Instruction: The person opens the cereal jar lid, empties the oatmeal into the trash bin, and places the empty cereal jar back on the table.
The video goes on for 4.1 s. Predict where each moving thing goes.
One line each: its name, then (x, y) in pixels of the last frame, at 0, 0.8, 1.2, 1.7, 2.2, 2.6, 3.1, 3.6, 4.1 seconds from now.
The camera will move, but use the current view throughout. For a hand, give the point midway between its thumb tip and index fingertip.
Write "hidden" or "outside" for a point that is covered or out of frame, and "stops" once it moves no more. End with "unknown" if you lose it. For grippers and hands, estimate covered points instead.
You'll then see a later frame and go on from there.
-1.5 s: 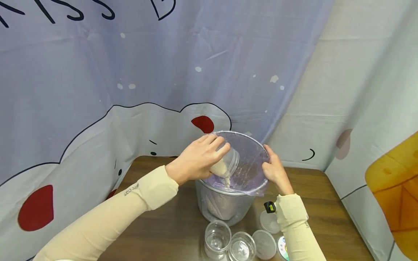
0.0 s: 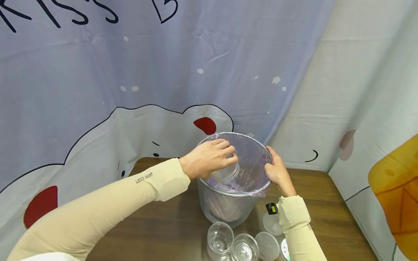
clear plastic cereal jar: (224, 166) (228, 164) (228, 164) (228, 167) (229, 166) (226, 164) (223, 163) (226, 161) (224, 154)
left hand: (220, 160) (232, 164) (234, 169) (223, 174) (228, 175) (234, 172) (230, 164) (221, 157) (219, 155)

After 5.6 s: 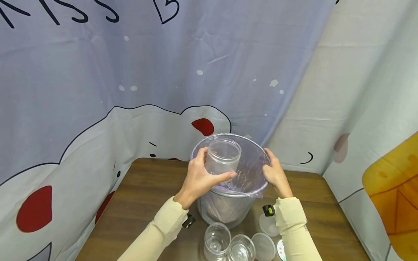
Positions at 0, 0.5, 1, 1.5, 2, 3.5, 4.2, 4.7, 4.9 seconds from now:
clear plastic cereal jar: (222, 159) (215, 164) (208, 173) (196, 185) (189, 195) (183, 222) (185, 230) (187, 235) (187, 237)
left hand: (221, 161) (214, 164) (207, 174) (197, 186) (190, 196) (184, 220) (186, 226) (187, 232) (187, 234)

